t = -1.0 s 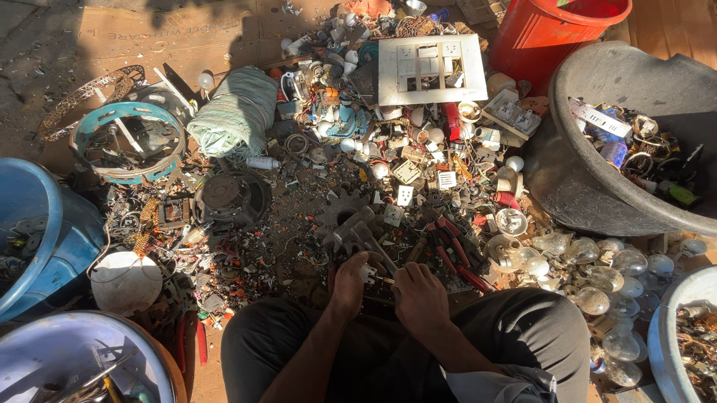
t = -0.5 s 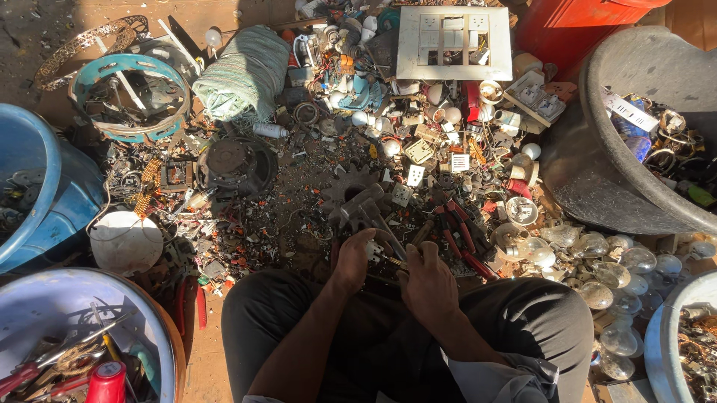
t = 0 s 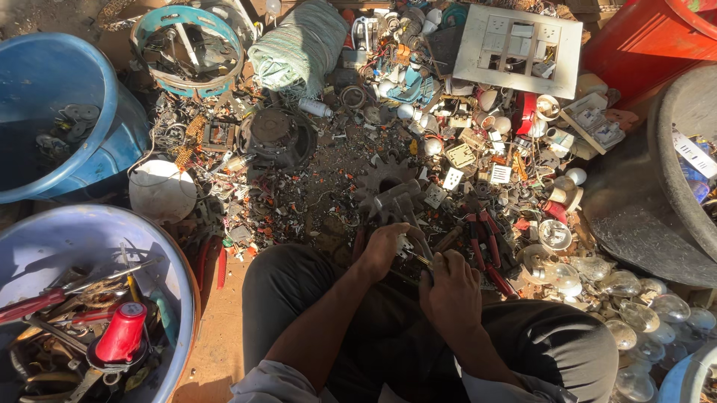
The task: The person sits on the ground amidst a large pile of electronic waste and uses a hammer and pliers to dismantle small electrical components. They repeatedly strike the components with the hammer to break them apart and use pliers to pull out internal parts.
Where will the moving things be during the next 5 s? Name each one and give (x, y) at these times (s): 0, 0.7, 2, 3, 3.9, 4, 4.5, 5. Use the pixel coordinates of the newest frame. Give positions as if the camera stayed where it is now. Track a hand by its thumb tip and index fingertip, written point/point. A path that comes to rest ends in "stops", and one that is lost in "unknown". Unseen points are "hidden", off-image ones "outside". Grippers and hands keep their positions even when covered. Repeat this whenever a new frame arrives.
small white electrical socket: (402, 244) (402, 246) (417, 255) (407, 253) (421, 253) (423, 254) (404, 250) (407, 250)
thin screwdriver: (427, 263) (425, 267) (438, 276) (450, 268) (450, 261) (449, 262) (428, 272) (432, 271)
right hand: (427, 274)/(436, 258) (426, 274)/(435, 269) (435, 262)/(424, 247) (420, 269)/(424, 249) (428, 260)/(433, 248) (429, 259)/(433, 249) (433, 280)/(431, 259) (434, 281)/(432, 262)

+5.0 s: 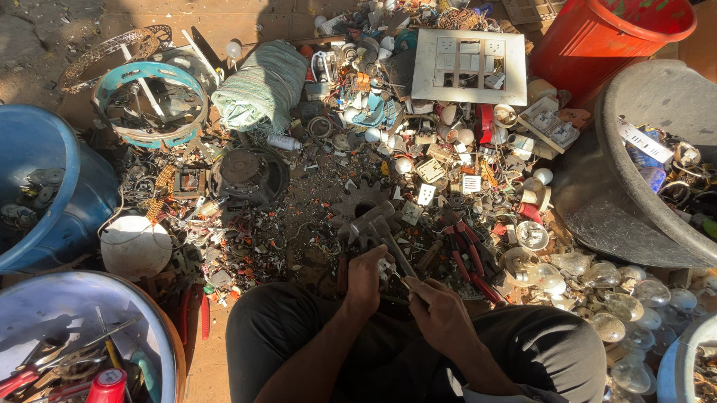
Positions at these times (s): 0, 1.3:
small white electrical socket: (383, 269) (445, 264)
thin screwdriver: (408, 287) (454, 256)
left hand: (380, 246)/(389, 261) (372, 243)/(397, 242)
right hand: (410, 296)/(407, 277) (460, 262)/(445, 259)

